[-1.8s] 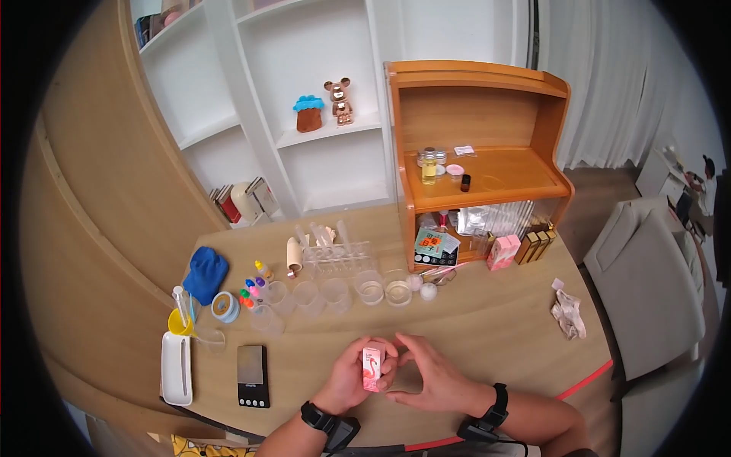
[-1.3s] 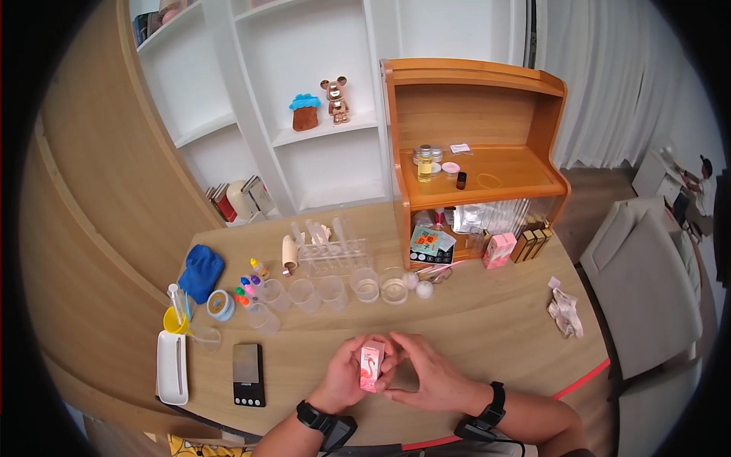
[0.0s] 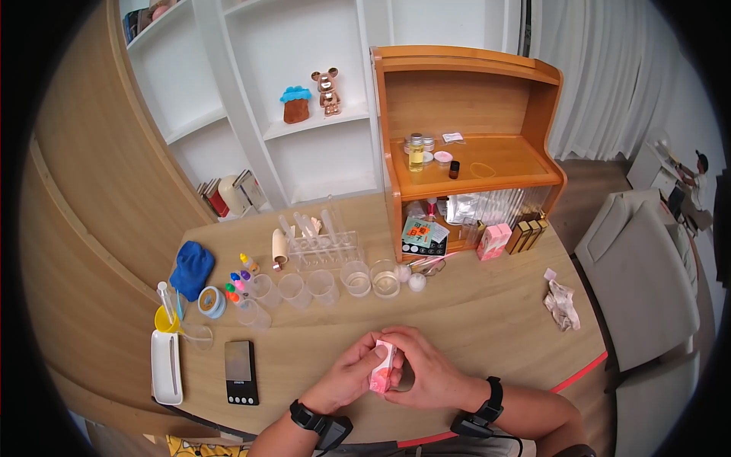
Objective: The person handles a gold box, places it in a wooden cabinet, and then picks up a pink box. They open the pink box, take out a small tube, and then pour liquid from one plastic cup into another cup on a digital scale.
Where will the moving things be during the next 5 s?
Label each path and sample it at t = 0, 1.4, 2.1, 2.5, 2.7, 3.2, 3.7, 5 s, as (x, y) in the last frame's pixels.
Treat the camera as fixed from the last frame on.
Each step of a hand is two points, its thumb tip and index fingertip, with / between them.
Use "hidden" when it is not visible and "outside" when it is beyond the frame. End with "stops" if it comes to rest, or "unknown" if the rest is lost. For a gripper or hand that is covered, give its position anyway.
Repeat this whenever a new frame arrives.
small pink carton: (382, 367) (383, 365) (375, 350) (345, 326) (330, 322) (320, 319) (318, 314) (315, 309)
small pink carton: (489, 242) (489, 242) (489, 242) (491, 240) (488, 239) (487, 267) (358, 326) (342, 340)
small pink carton: (499, 239) (499, 239) (499, 239) (501, 235) (496, 233) (497, 259) (360, 312) (335, 307)
left hand: (381, 346)/(395, 343) (380, 347)/(392, 340) (373, 337)/(389, 338) (359, 331)/(353, 319) (344, 325)/(332, 309) (334, 323)/(311, 301) (327, 324)/(305, 297) (317, 326)/(297, 295)
right hand: (384, 392)/(381, 335) (386, 387)/(381, 335) (454, 298)/(477, 257) (481, 251)/(510, 225) (478, 245)/(505, 218) (479, 273)/(505, 243) (356, 336)/(354, 298) (342, 351)/(337, 335)

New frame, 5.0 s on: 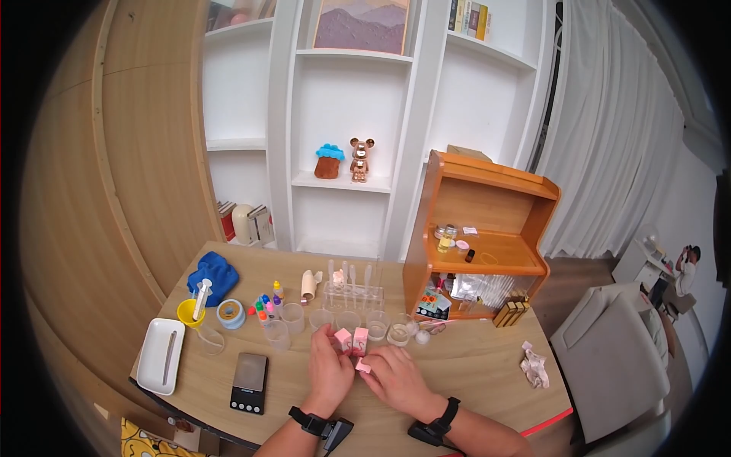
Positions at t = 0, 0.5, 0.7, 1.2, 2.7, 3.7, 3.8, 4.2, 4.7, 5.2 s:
small pink carton: (363, 368) (404, 388) (397, 394) (390, 389) (395, 374) (396, 384) stops
left hand: (339, 356)/(329, 327) (381, 363)/(388, 364) (386, 369)/(412, 389) (385, 368)/(402, 381) (396, 372)/(400, 369) (398, 374)/(406, 374) stops
right hand: (363, 376)/(365, 362) (415, 375)/(411, 365) (399, 388)/(398, 371) (379, 416)/(391, 365) (387, 402)/(401, 357) (386, 406)/(396, 362) stops

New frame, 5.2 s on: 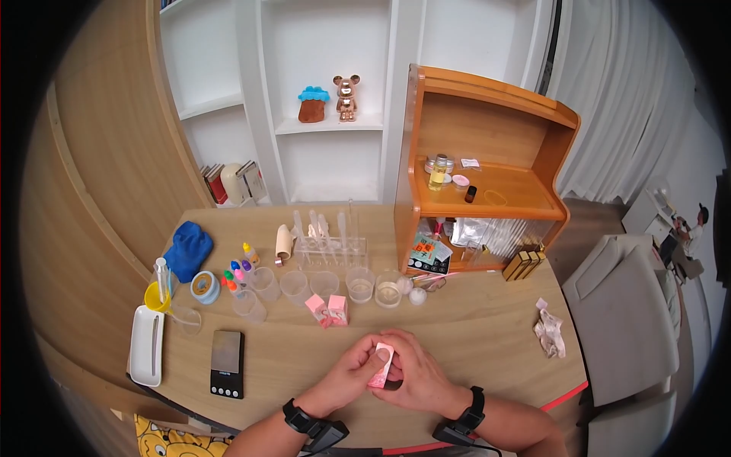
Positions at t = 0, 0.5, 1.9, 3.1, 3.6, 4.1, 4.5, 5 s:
small pink carton: (380, 366) (375, 365) (375, 357) (498, 272) (501, 265) (498, 265) (501, 261) (503, 263)
left hand: (385, 350)/(397, 348) (384, 352)/(394, 347) (377, 351)/(397, 353) (383, 351)/(394, 352) (385, 355)/(394, 354) (383, 353)/(394, 354) (385, 359)/(392, 356) (323, 325)/(300, 305)

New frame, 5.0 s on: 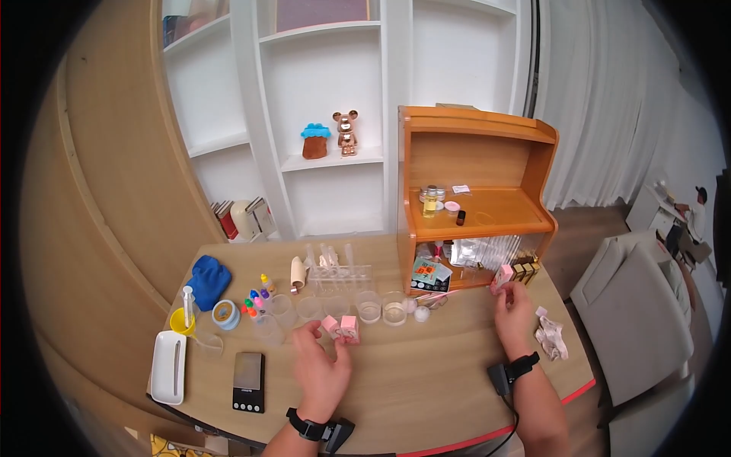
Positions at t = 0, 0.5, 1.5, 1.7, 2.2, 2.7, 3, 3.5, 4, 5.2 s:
small pink carton: (332, 328) (319, 328) (394, 382) (391, 378) (391, 377) (380, 378) (371, 382) (380, 379) (387, 374) (387, 376)
left hand: (336, 342)/(315, 325) (331, 332)/(314, 324) (392, 367)/(404, 362) (391, 367)/(403, 364) (389, 365)/(401, 360) (367, 358)/(382, 355) (359, 359)/(372, 364) (386, 359)/(394, 353) (392, 348)/(402, 356) (392, 355)/(409, 365)
right hand: (502, 293)/(503, 291) (501, 295)/(500, 289) (382, 409)/(391, 349) (381, 405)/(394, 344) (380, 401)/(392, 344) (375, 395)/(389, 341) (375, 395)/(385, 348) (376, 393)/(386, 347) (376, 393)/(389, 340) (383, 402)/(392, 344)

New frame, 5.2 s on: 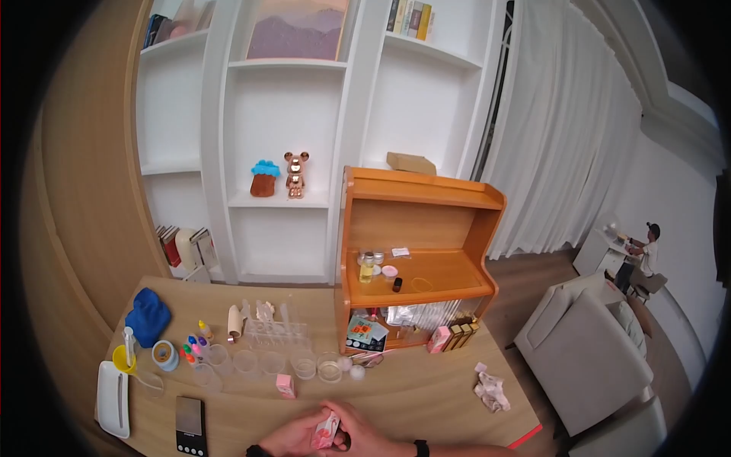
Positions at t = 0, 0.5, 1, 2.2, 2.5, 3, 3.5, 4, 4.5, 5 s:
left hand: (329, 411)/(347, 420) (317, 402)/(338, 419) (314, 402)/(342, 420) (331, 413)/(337, 412) (329, 412)/(342, 412) (329, 411)/(341, 408) (327, 413)/(335, 408) (320, 409)/(339, 416) (329, 414)/(330, 411) (327, 412)/(333, 409)

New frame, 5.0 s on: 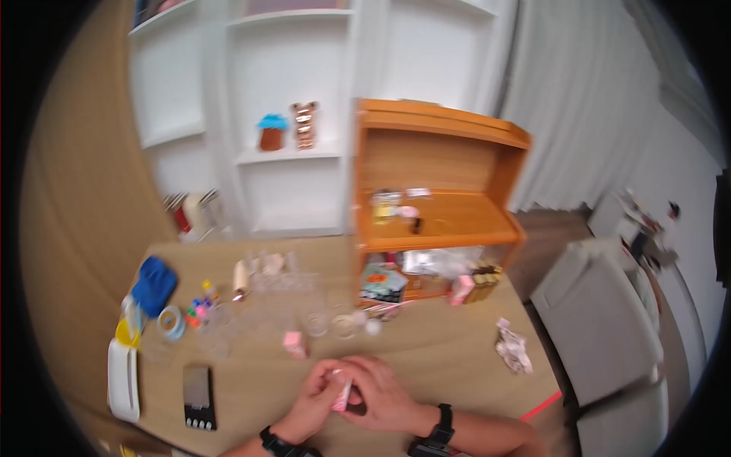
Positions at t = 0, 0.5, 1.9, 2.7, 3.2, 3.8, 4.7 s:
small pink carton: (342, 391) (351, 395) (452, 288) stops
small pink carton: (295, 344) (295, 344) (295, 344) (294, 345) (333, 402) (345, 397) (346, 392)
left hand: (340, 373)/(346, 369) (337, 370)/(361, 372) unknown
right hand: (339, 409)/(340, 364) (355, 394)/(359, 379) (447, 297)/(462, 283) (434, 320)/(447, 303) (331, 422)/(333, 371) (341, 422)/(345, 362) (345, 413)/(350, 363)

